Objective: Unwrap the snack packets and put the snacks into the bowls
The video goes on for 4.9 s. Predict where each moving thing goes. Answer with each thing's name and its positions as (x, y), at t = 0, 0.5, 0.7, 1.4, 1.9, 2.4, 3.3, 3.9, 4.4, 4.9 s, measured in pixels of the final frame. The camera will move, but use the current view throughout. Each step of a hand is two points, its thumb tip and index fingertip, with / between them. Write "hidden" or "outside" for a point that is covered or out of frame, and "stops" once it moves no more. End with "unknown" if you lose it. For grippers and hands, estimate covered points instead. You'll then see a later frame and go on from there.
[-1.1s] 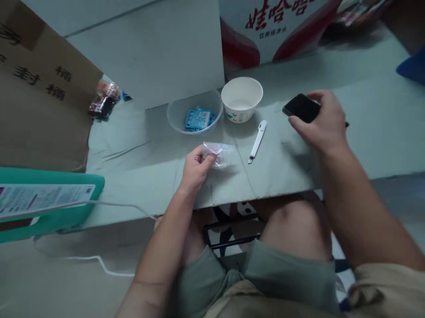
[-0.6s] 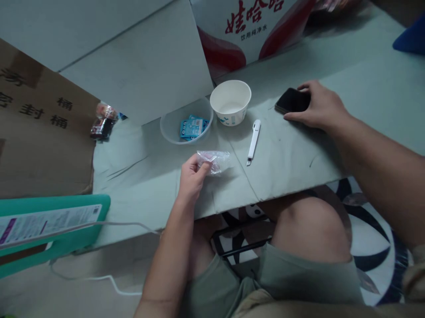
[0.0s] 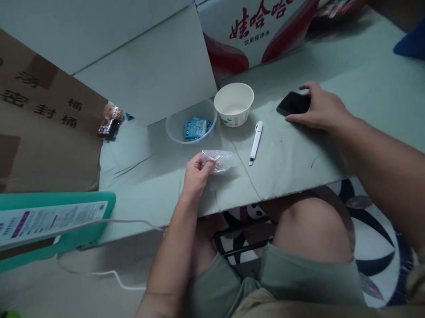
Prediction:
black smartphone: (302, 106) (316, 108) stops
small wad of clear plastic wrap: (217, 161) (218, 166) (216, 162) hidden hidden hidden (235, 105) stops
bunch of blue snack packets: (129, 117) (129, 117) (129, 117) (129, 117) (129, 117) (127, 115) (199, 174) (223, 172) (215, 162) (215, 161)
left hand: (217, 159)/(215, 158) (218, 166)/(211, 153) (220, 166)/(211, 151) (189, 158)/(187, 158) (147, 166)/(151, 169) (132, 167)/(139, 173) (185, 161)/(184, 160) (220, 170)/(211, 153) (220, 168)/(210, 153) (213, 160)/(198, 149)
right hand: (285, 116)/(300, 87) (253, 150)/(239, 136) (224, 164)/(220, 144) (229, 110)/(224, 110) (121, 147)/(119, 148) (130, 132)/(126, 125) (212, 191)/(202, 192) (254, 152)/(245, 148) (255, 147)/(249, 139) (251, 148)/(246, 141)

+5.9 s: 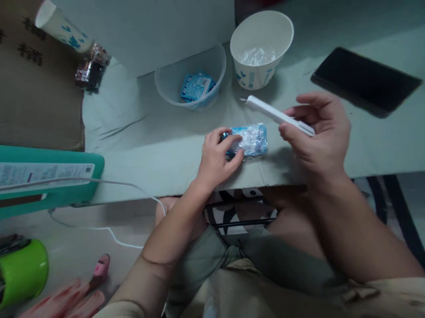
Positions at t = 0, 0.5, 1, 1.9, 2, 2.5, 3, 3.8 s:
white utility knife: (279, 116) (302, 113) (281, 118) (308, 107) (307, 107) (296, 111) stops
sheet of clear plastic wrap: hidden hidden hidden (220, 135) (216, 135) (241, 139) (252, 140) (246, 159)
left hand: (239, 150)/(239, 139) (247, 147)/(227, 117) (246, 147)/(229, 118) (208, 132)/(204, 123) (200, 134)/(196, 121) (220, 141)/(221, 142) (210, 162)/(207, 165) (226, 140)/(222, 144)
right hand: (276, 124)/(290, 103) (311, 119)/(321, 102) (287, 101)/(285, 110) (311, 110)/(328, 104) (314, 113)/(327, 104) (253, 150)/(249, 152) (302, 138)/(299, 114) (256, 148)/(263, 139)

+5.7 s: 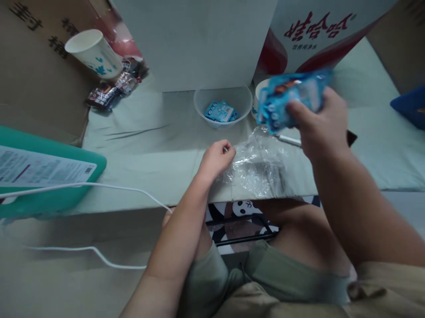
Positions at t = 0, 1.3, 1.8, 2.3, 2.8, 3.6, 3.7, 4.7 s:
sheet of clear plastic wrap: (256, 165) (262, 177) (255, 160) (255, 156) (258, 153) (238, 166) (238, 166) (258, 162)
left hand: (231, 150)/(230, 155) (233, 150)/(228, 144) (233, 138)/(224, 138) (225, 145)/(217, 146) (208, 147)/(203, 147) (216, 153)/(207, 132) (220, 159)/(216, 135) (261, 158)/(248, 153)

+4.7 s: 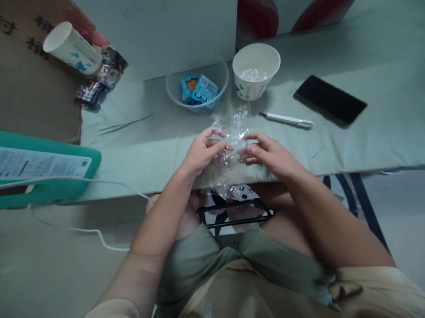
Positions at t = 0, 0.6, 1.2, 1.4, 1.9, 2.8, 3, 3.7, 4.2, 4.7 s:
sheet of clear plastic wrap: (231, 146) (231, 144) (226, 147) (234, 145) (230, 148) (203, 117) (231, 51) (246, 65) (254, 73) (254, 73)
left hand: (233, 142)/(223, 137) (220, 147)/(220, 137) (207, 120)/(212, 126) (227, 146)/(223, 136) (216, 135)/(216, 146) (216, 112)/(202, 118) (238, 65)/(229, 63) (274, 53)/(280, 54) (153, 133)/(158, 139) (109, 143)/(116, 149)
right hand: (237, 150)/(237, 144) (241, 152)/(235, 140) (234, 155)/(236, 147) (238, 144)/(245, 145) (248, 136)/(248, 136) (266, 122)/(260, 125) (263, 121)/(258, 127) (275, 115)/(272, 123) (248, 127)/(249, 134) (134, 118)/(134, 118)

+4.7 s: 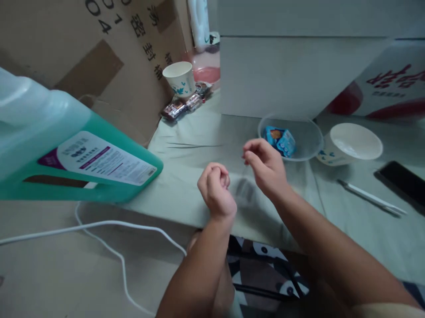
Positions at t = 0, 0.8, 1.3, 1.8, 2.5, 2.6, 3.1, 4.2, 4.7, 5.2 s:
plastic-wrapped pink snack packets: (194, 102) (185, 97) (199, 119) (265, 179) (318, 191) (313, 187) (327, 204) (320, 206) (314, 198) (316, 201)
dark brown snack packets: (174, 110) (172, 113) (182, 139) (235, 183) stops
left hand: (220, 170)/(226, 179) (205, 161)/(213, 166) (180, 153)/(187, 162) (232, 169)/(236, 182) (330, 200)/(310, 163) (324, 194)/(305, 159) (330, 212)/(332, 183) (321, 191)/(321, 188) (326, 188)/(311, 180) (322, 222)/(325, 194)
right hand: (242, 152)/(239, 151) (180, 119)/(176, 106) (193, 144)/(188, 130) (259, 200)/(256, 178) (359, 182)/(324, 181) (351, 187)/(332, 180) (342, 203)/(339, 185) (348, 195)/(337, 195) (353, 197)/(342, 195) (325, 194)/(331, 177)

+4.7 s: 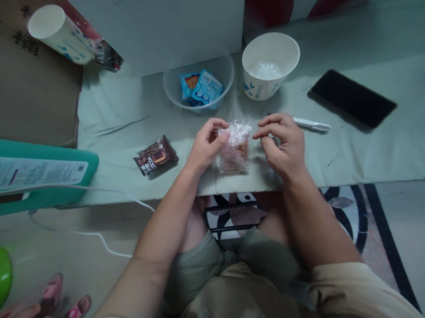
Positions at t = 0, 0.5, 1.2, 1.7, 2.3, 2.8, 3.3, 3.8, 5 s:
white utility knife: (307, 124) (307, 124) (290, 106) (245, 138) (273, 145) (296, 125) (301, 138) stops
plastic-wrapped pink snack packets: (234, 148) (239, 149) (229, 126) (227, 124) (228, 126) (230, 144) (235, 150) (229, 150) (229, 152)
left hand: (232, 134)/(228, 129) (238, 169)/(241, 140) (224, 134)/(222, 122) (225, 135)/(225, 124) (223, 132)/(211, 118) (204, 133)/(205, 135) (187, 148)/(188, 142) (198, 152)/(200, 144) (209, 157)/(204, 164)
right hand: (260, 135)/(250, 136) (245, 140)/(247, 120) (290, 118)/(283, 118) (245, 137)/(239, 151) (277, 150)/(274, 161) (289, 136)/(289, 111) (261, 150)/(248, 148) (251, 157)/(247, 140) (232, 167)/(227, 141)

